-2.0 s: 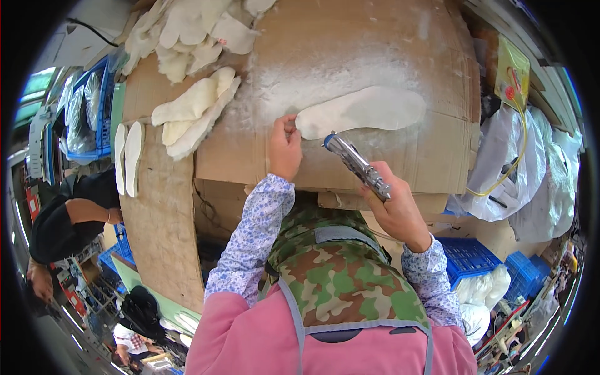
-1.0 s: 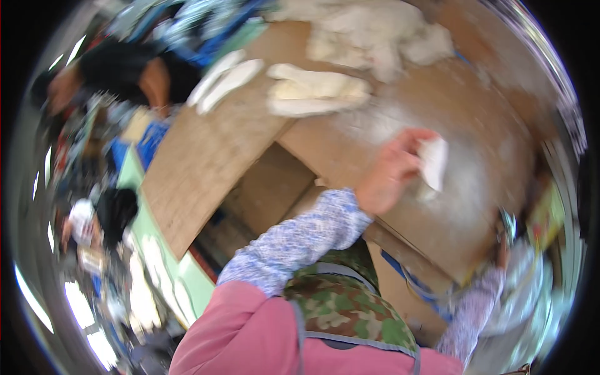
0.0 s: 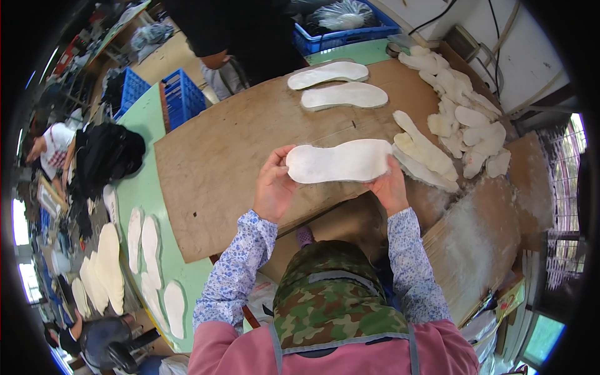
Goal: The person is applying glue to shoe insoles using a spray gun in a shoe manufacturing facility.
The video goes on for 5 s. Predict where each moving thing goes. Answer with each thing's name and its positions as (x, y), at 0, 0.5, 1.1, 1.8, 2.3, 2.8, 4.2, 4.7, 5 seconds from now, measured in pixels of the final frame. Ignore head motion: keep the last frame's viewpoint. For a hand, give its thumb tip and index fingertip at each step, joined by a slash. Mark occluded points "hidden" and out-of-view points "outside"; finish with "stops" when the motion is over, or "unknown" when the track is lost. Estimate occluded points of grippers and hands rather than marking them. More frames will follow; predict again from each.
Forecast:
white fleece insole: (339, 161) (356, 125) (348, 122) (410, 128) (524, 189) (532, 226) (527, 219) (527, 214) (526, 205)
large wooden board: (272, 155) (272, 155) (272, 155) (290, 176) (406, 165) (468, 157) (482, 167) (480, 181) (478, 187)
white fleece insole: (344, 96) (344, 96) (344, 96) (398, 92) (526, 153) (540, 204) (539, 196) (537, 193) (535, 182)
white fleece insole: (328, 74) (328, 74) (328, 74) (374, 61) (523, 118) (546, 178) (546, 171) (542, 167) (540, 156)
left hand: (286, 167)/(295, 147) (306, 129)/(301, 122) (233, 258)/(228, 255) (245, 285)/(241, 274) (341, 267)/(335, 251) (399, 168)/(399, 162) (394, 179)/(393, 168) (398, 195)/(397, 184) (389, 208)/(386, 196)
right hand: (394, 155)/(375, 150) (396, 127)/(401, 120) (331, 204)/(323, 199) (396, 221)/(391, 211) (484, 257)/(479, 243) (490, 264)/(488, 252) (483, 255)/(480, 241) (486, 252)/(483, 240) (487, 250)/(482, 236)

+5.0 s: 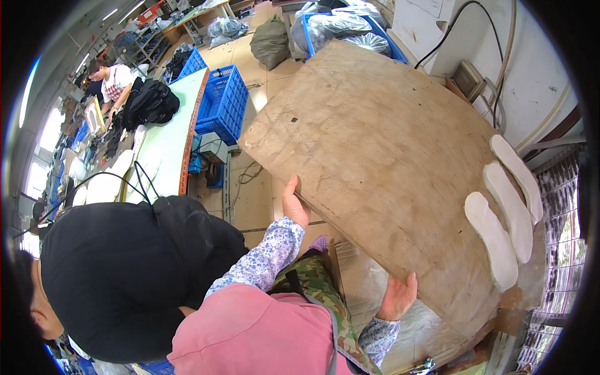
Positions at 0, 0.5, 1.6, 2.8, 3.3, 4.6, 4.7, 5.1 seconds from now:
white fleece insole: (492, 239) (460, 191) (316, 125) (313, 111) stops
white insole with red stamp: hidden hidden hidden (367, 137) (409, 279) (385, 307) (388, 303) (396, 299)
large wooden board: (389, 173) (349, 140) (256, 128) (340, 164) stops
white fleece insole: (509, 210) (471, 162) (316, 104) (313, 94) stops
white fleece insole: (518, 176) (474, 129) (309, 85) (307, 79) stops
left hand: (294, 176)/(301, 171) (239, 169)/(249, 164) (183, 187)/(192, 186) (393, 150)/(401, 148) (416, 263)/(408, 261) (379, 265)/(384, 268) (379, 262)/(387, 264) (383, 261)/(396, 259)
right hand: (414, 276)/(417, 261) (381, 237)/(380, 225) (276, 172)/(274, 169) (322, 236)/(324, 235) (403, 284)/(411, 283) (395, 348)/(392, 345) (398, 346)/(393, 341) (405, 338)/(402, 336)

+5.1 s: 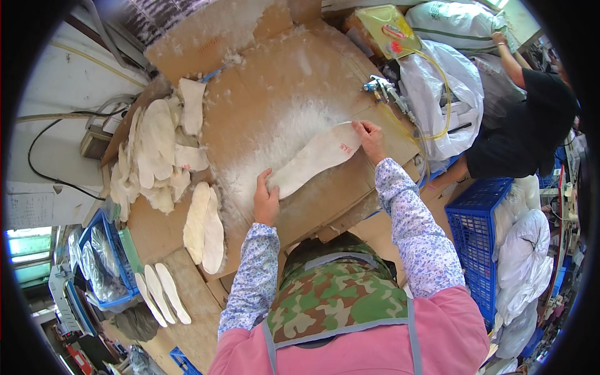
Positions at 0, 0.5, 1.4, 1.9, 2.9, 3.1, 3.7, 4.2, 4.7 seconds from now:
white fleece insole: (172, 292) (172, 292) (172, 292) (172, 292) (172, 292) (172, 292) (153, 297) (107, 235) (179, 131)
large wooden board: (178, 314) (178, 314) (178, 314) (178, 314) (178, 314) (178, 314) outside (146, 366) (128, 280)
white fleece insole: (159, 293) (159, 293) (159, 293) (159, 293) (159, 293) (159, 293) (141, 300) (80, 226) (150, 96)
white fleece insole: (149, 300) (149, 300) (149, 300) (149, 300) (149, 300) (149, 300) (133, 307) (62, 227) (123, 80)
left hand: (278, 188)/(273, 173) (316, 180)/(309, 154) (269, 207)/(266, 198) (262, 301)/(260, 301) (268, 338)/(264, 334) (280, 355)/(275, 352) (273, 372)/(270, 372) outside (179, 346)/(169, 339)
right hand: (357, 125)/(356, 128) (328, 160)/(323, 139) (375, 128)/(372, 123) (336, 172)/(335, 169) (253, 297)/(248, 292) (231, 303)/(230, 297) (198, 294)/(194, 293) (194, 287)/(176, 269) (256, 250)/(245, 233)

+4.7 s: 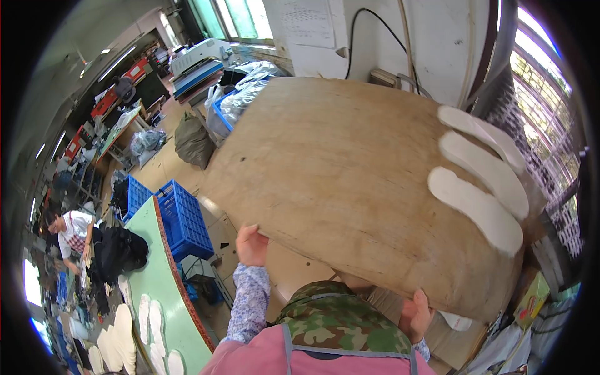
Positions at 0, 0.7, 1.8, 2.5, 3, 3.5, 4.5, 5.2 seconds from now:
white fleece insole: (476, 208) (494, 221) (483, 196) (311, 202) (294, 215) (346, 192) (479, 235) outside
large wooden board: (366, 183) (386, 185) (366, 199) (237, 257) (234, 262) (257, 235) (318, 296) outside
white fleece insole: (486, 171) (504, 191) (484, 164) (296, 177) (280, 194) (333, 163) (473, 198) outside
white fleece insole: (484, 134) (505, 160) (476, 132) (276, 158) (263, 179) (316, 141) (452, 162) (144, 359)
left hand: (252, 228)/(255, 214) (301, 211)/(304, 200) (290, 254)/(288, 239) (234, 337)/(230, 333) (229, 338)/(227, 334) (233, 316)/(229, 311) outside/(285, 365) unknown
right hand: (415, 297)/(423, 283) (446, 287)/(438, 280) (456, 281)/(446, 268) (328, 273)/(324, 261) (311, 275)/(308, 267) (350, 270)/(350, 255) (469, 318)/(465, 306) outside

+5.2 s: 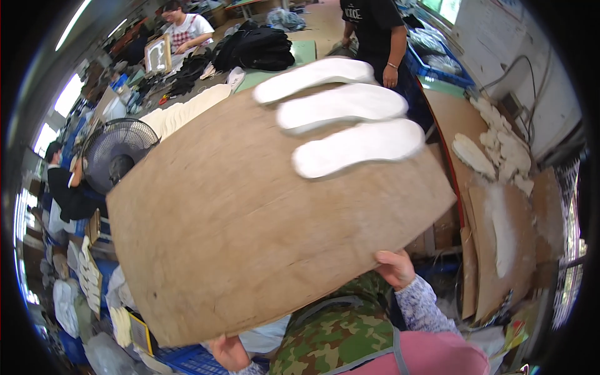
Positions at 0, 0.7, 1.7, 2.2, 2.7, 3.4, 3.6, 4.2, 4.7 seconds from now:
white fleece insole: (358, 147) (131, 253) (96, 262) (89, 251) (88, 249) (103, 241) (120, 235) (278, 166) (427, 122)
large wooden board: (267, 216) (127, 281) (108, 280) (100, 269) (99, 267) (115, 261) (131, 256) (258, 205) (381, 124)
white fleece insole: (342, 106) (113, 241) (82, 248) (77, 234) (77, 233) (89, 223) (99, 216) (255, 134) (422, 101)
white fleece insole: (314, 77) (97, 238) (74, 244) (71, 227) (70, 227) (80, 216) (84, 207) (234, 108) (414, 79)
right hand: (375, 256)/(371, 235) (191, 326)/(181, 316) (140, 323)/(138, 318) (131, 317)/(131, 314) (130, 318)/(128, 313) (145, 315)/(140, 306) (169, 310)/(164, 301) (312, 261)/(302, 250) (424, 177)/(423, 167)

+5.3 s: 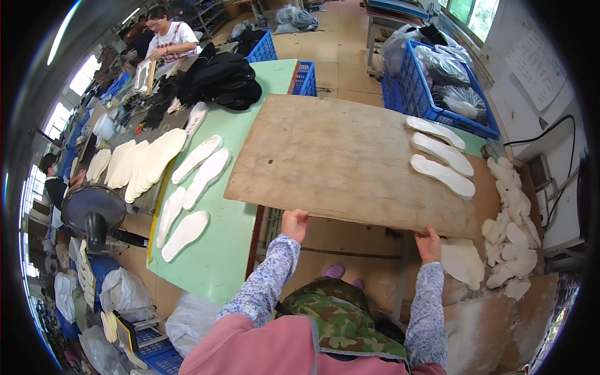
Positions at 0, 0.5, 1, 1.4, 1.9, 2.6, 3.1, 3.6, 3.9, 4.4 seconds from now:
metal glue spray gun: outside outside outside outside outside outside (455, 364) (452, 363) (451, 369) outside
white fleece insole: (442, 175) (425, 176) (435, 181) stops
large wooden board: (347, 164) (370, 177) (444, 194) stops
white fleece insole: (442, 153) (428, 154) (438, 160) stops
left hand: (303, 213)/(301, 211) (284, 208)/(288, 205) (378, 243)/(380, 244) (462, 312)/(465, 315) (445, 320)/(450, 318) (443, 328)/(447, 324) (441, 330)/(447, 325) (440, 330)/(447, 329) stops
right hand: (429, 227)/(428, 220) (402, 221)/(401, 218) (393, 277)/(390, 272) (404, 373)/(403, 371) outside outside (431, 371)/(438, 368) (428, 369)/(434, 368) (429, 374)/(434, 373) outside

